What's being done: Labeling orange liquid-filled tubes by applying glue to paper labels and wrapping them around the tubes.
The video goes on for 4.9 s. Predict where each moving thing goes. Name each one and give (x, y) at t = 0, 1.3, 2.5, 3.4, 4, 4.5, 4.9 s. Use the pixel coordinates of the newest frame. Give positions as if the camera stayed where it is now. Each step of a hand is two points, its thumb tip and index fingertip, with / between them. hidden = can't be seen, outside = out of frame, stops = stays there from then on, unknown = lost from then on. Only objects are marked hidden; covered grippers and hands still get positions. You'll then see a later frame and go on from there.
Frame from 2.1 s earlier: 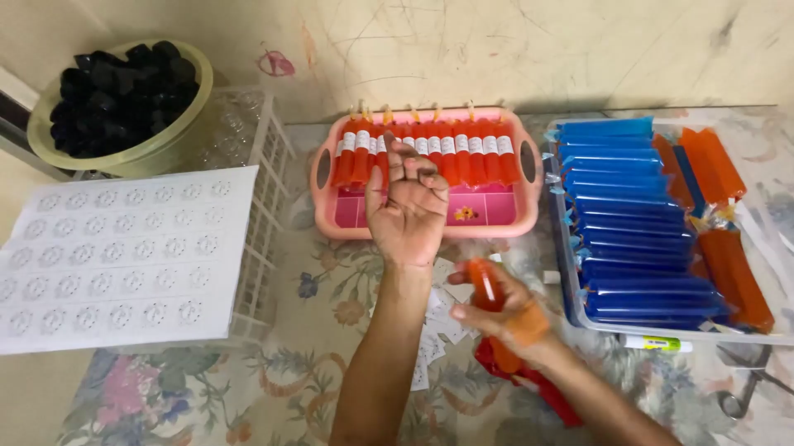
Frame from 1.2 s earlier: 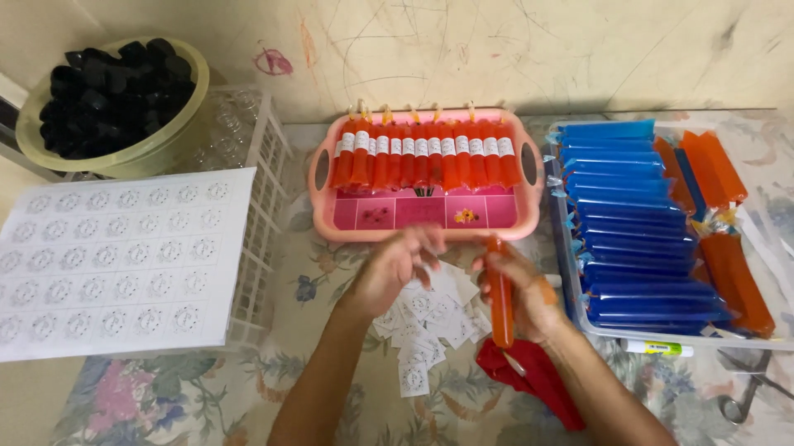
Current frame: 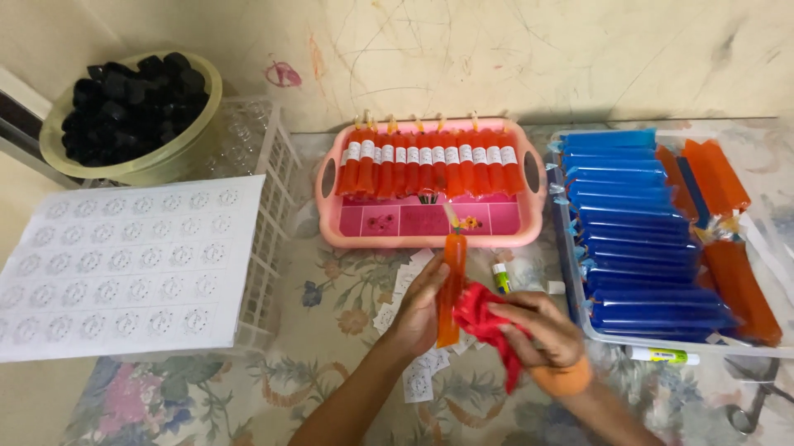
orange liquid-filled tube: (450, 289) (472, 307) (438, 250) (438, 249) (388, 254) (397, 281) (425, 275)
red cloth: (486, 322) (476, 244) (440, 289) (458, 249) (470, 400) (535, 397) (535, 397)
left hand: (448, 267)/(462, 246) (467, 271)/(494, 251) (416, 238)/(445, 243) (425, 246)/(467, 247) (362, 232)/(386, 220) (377, 252)/(398, 244) (422, 253)/(426, 242)
right hand: (501, 325)/(494, 307) (498, 260)/(487, 240) (425, 372)/(430, 297) (457, 313)/(455, 258) (472, 352)/(446, 358) (472, 306)/(468, 291) (451, 287)/(450, 283)

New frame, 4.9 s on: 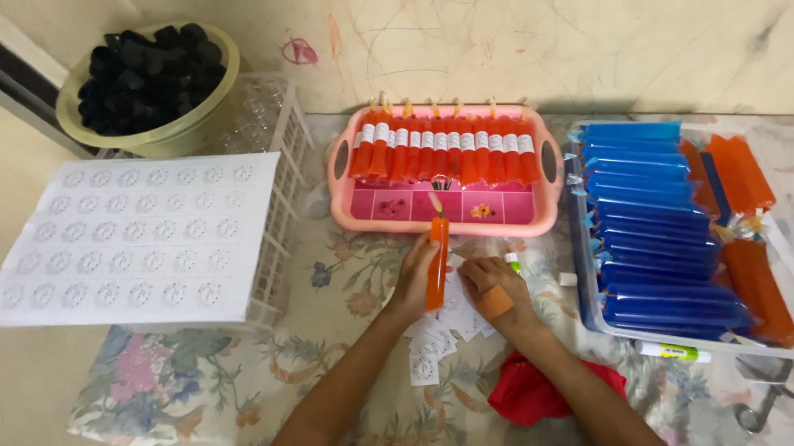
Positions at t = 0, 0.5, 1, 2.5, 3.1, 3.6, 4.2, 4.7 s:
orange liquid-filled tube: (437, 264) (449, 257) (450, 260) (455, 231) stops
small white paper label: hidden hidden (497, 282) (513, 259) (513, 250) (513, 246) (507, 239) (472, 233)
left hand: (435, 241)/(438, 231) (453, 241)/(446, 225) (460, 247)/(443, 218) (500, 268)/(502, 247) (502, 266)/(498, 242) (502, 263)/(490, 228) (500, 252)/(506, 236) (463, 239)/(463, 230)
right hand: (461, 277)/(461, 273) (467, 285)/(465, 268) (500, 268)/(493, 242) (540, 268)/(551, 239) (521, 277)/(533, 237) (523, 272)/(537, 237) (526, 261)/(531, 231) (510, 278)/(523, 257)

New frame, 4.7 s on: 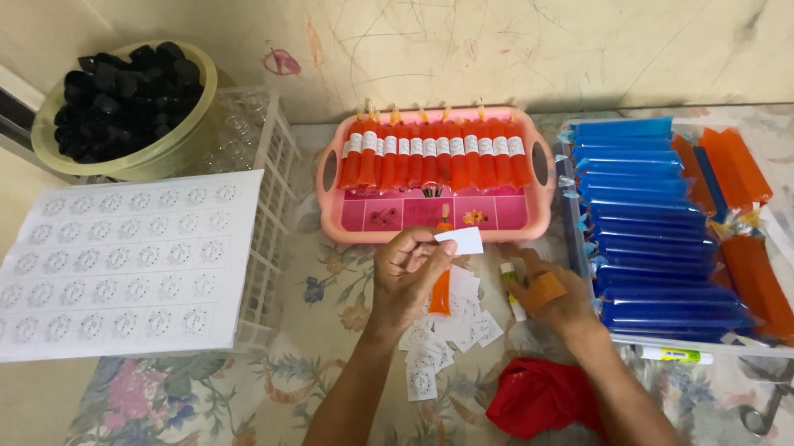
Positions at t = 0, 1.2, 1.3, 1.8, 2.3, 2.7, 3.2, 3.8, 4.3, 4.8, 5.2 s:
small white paper label: (460, 242) (495, 259) (494, 258) (499, 258) (496, 255) (492, 260) (486, 262) (498, 287) (467, 293) stops
yellow and white glue stick: (512, 291) (558, 270) (556, 269) (550, 267) (546, 264) (520, 251) (517, 258) (579, 248) (551, 253) (560, 250) (536, 259)
left hand: (451, 249)/(451, 239) (490, 267)/(503, 238) (490, 267)/(503, 236) (490, 267)/(504, 232) (489, 265)/(506, 239) (489, 270)/(502, 240) (489, 268)/(504, 242) (506, 289)/(516, 253) (490, 278)/(488, 281) (489, 290)/(486, 287) (524, 296)/(519, 265)
right hand: (504, 282)/(517, 260) (551, 286)/(585, 267) (549, 284)/(581, 266) (543, 282)/(577, 266) (542, 280)/(579, 253) (540, 254)/(528, 234) (533, 257)/(507, 239) (593, 235)/(563, 217) (568, 240)/(540, 228) (578, 237)/(554, 226) (552, 243)/(532, 229)

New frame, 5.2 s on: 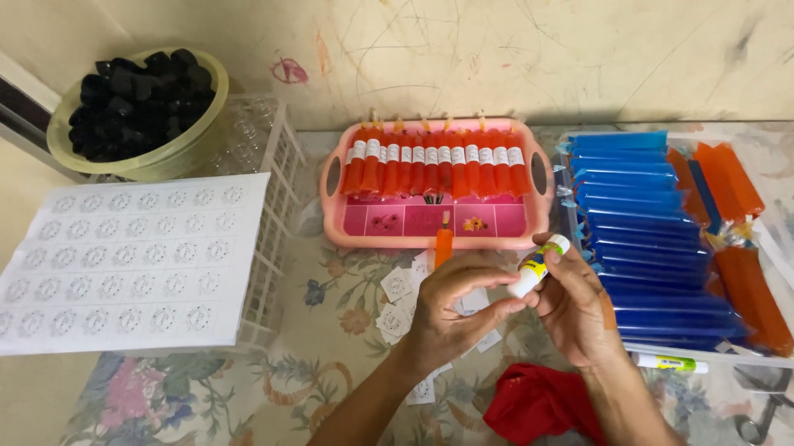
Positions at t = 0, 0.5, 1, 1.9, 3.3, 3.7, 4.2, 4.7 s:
yellow and white glue stick: (537, 266) (525, 270) (526, 269) (510, 274) (481, 275) (476, 274) (483, 270) (494, 276)
left hand: (525, 302)/(520, 272) (502, 284)/(508, 279) (519, 295)/(517, 271) (510, 284)/(489, 286) (465, 298)/(463, 278) (469, 300)/(462, 275) (464, 294)/(459, 280) (468, 299)/(460, 282)
right hand: (552, 252)/(533, 239) (536, 254)/(514, 250) (541, 252)/(516, 247) (524, 261)/(506, 257) (471, 286)/(477, 268) (464, 283)/(470, 266) (470, 283)/(477, 263) (486, 289)/(488, 268)

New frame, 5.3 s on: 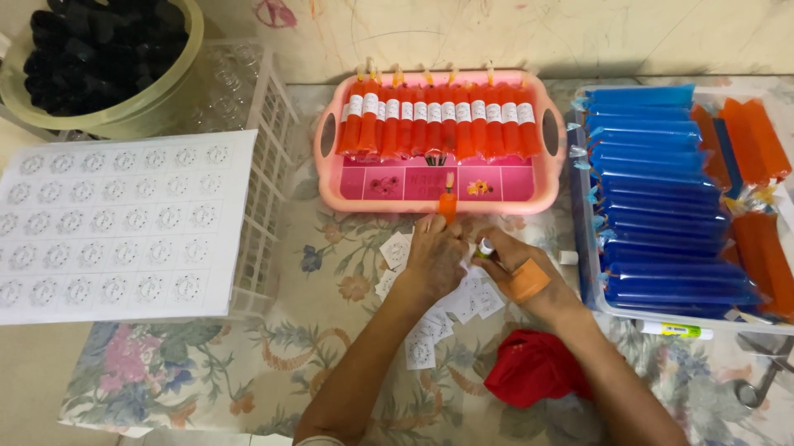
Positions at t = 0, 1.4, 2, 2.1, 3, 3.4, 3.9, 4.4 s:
small white paper label: (469, 260) (471, 263) (473, 262) (476, 261) (498, 209) (498, 218) (496, 217) (485, 207)
yellow and white glue stick: (483, 250) (493, 247) (496, 236) (501, 235) (548, 217) (535, 225) (541, 226) (525, 233)
left hand: (463, 267)/(461, 251) (460, 271)/(459, 255) (462, 266)/(462, 259) (463, 265)/(462, 248) (491, 220)/(508, 204) (500, 231)/(518, 239) (490, 223)/(502, 204) (473, 214)/(484, 199)
right hand: (476, 261)/(476, 242) (477, 261)/(488, 244) (483, 247)/(492, 228) (482, 243)/(496, 225) (533, 219)/(567, 211) (525, 228)/(551, 220) (529, 228)/(557, 223) (519, 234)/(539, 228)

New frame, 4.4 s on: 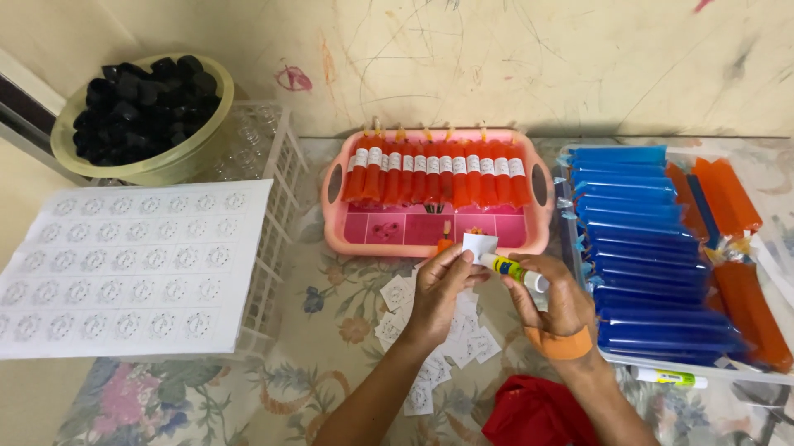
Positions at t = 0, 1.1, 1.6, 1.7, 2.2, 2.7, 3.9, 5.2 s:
orange liquid-filled tube: (443, 248) (443, 248) (443, 248) (443, 248) (443, 248) (443, 248) (443, 248) (480, 266)
small white paper label: (479, 249) (480, 253) (483, 253) (483, 252) (462, 241) (465, 246) (511, 255) (499, 271)
yellow and white glue stick: (514, 271) (499, 279) (511, 271) (511, 270) (547, 252) (506, 313) stops
left hand: (468, 255)/(478, 242) (435, 244)/(497, 239) (483, 284)/(498, 264) (476, 281)/(496, 264) (460, 255)/(474, 241) (451, 263)/(475, 237) (427, 264)/(423, 273) (469, 255)/(487, 232)
right hand: (509, 273)/(527, 268) (491, 281)/(509, 273) (506, 276)/(527, 267) (507, 276)/(528, 267) (537, 253)/(558, 228) (513, 265)/(512, 254) (524, 263)/(526, 263) (516, 275)/(520, 279)

